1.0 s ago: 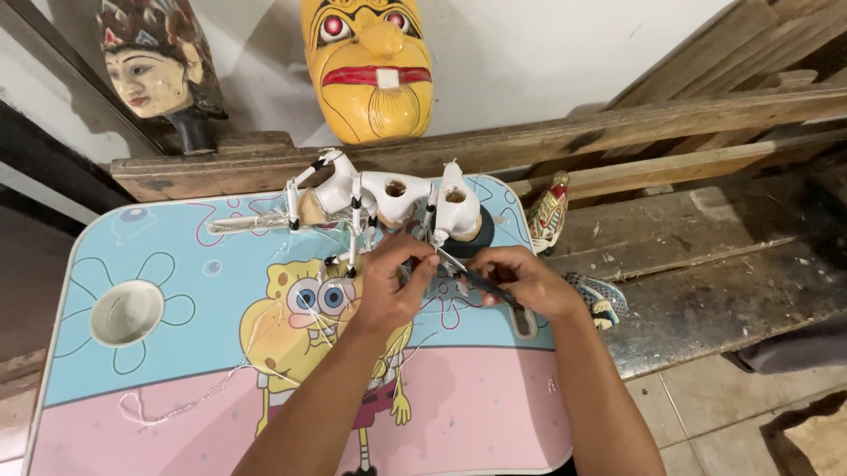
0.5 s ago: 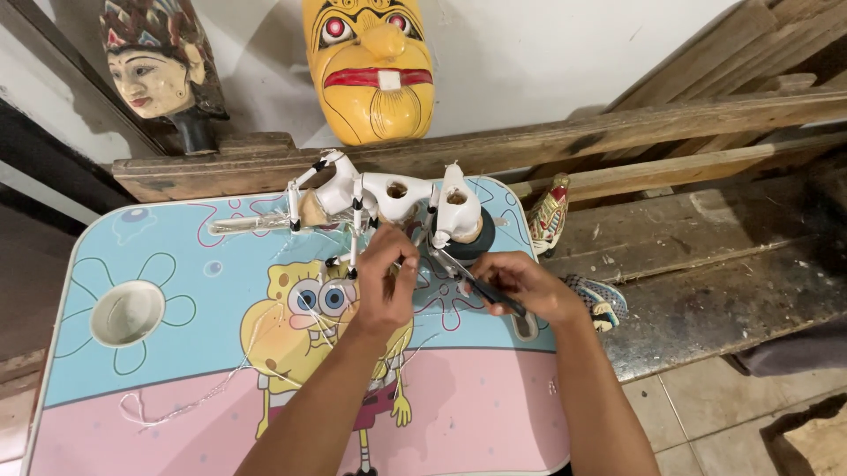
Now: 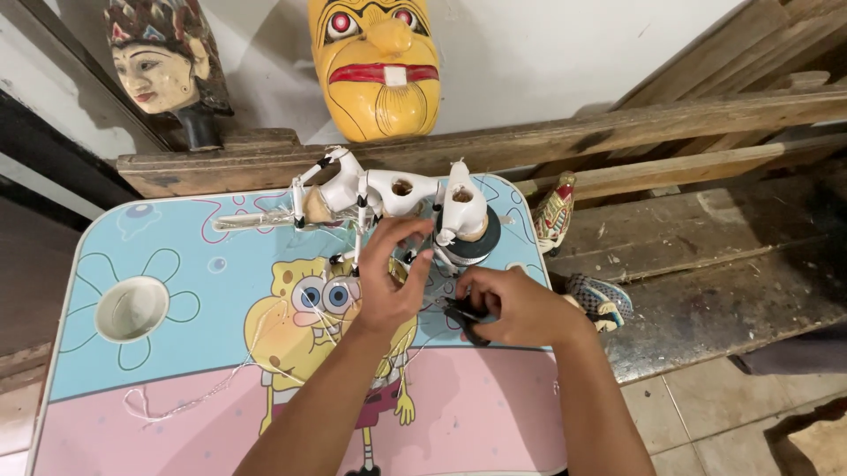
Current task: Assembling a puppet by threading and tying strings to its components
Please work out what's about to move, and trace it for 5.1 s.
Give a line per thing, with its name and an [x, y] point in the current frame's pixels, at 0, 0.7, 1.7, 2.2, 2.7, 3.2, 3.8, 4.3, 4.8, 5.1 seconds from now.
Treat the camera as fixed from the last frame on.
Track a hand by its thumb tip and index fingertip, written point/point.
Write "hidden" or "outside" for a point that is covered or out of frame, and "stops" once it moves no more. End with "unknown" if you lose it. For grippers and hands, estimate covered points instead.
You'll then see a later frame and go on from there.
left hand: [427, 245]/[432, 218] [437, 243]/[433, 214] [441, 239]/[439, 223] [437, 237]/[439, 227] [434, 237]/[439, 229] [434, 235]/[437, 233] [432, 237]/[436, 234] [428, 236]/[432, 229] [449, 248]/[443, 227] [438, 239]/[438, 229]
right hand: [474, 334]/[457, 300] [475, 320]/[464, 302] [452, 250]/[457, 239] [450, 246]/[457, 239] [453, 244]/[455, 243] [458, 246]/[461, 244] stops

